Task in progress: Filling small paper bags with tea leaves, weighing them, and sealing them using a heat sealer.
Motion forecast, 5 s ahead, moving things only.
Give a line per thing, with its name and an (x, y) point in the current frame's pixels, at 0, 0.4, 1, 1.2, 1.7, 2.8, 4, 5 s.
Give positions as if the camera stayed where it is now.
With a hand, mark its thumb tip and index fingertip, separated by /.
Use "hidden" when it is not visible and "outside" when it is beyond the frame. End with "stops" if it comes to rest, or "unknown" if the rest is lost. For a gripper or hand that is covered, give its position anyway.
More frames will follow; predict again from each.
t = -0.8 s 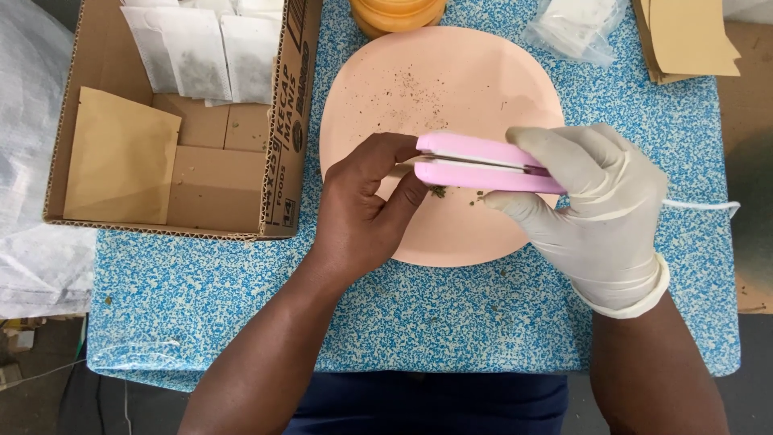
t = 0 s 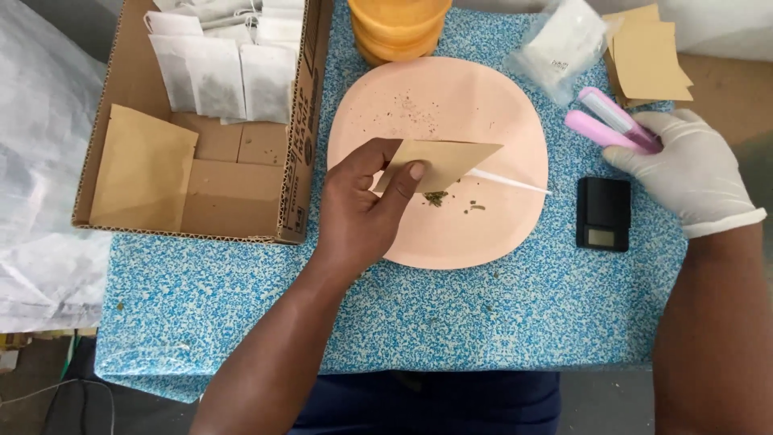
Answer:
pink heat sealer: (628, 134) (621, 133) (609, 137) stops
brown paper pouch: (437, 166) (437, 163) (422, 165) (424, 175) (450, 178) (129, 147) (160, 142) (161, 175)
left hand: (418, 162)/(416, 161) (415, 161)/(412, 169) (393, 151)/(393, 144) (393, 150)/(388, 136) (400, 173)/(409, 132) (79, 162)/(65, 162) (196, 155)/(203, 153) (183, 77)/(172, 83)
right hand: (607, 152)/(625, 117) (604, 134)/(649, 139) (428, 196)/(433, 168) (436, 200)/(443, 165) (474, 197)/(493, 157) (505, 179)/(513, 142) (509, 180)/(510, 151) (505, 179)/(504, 153)

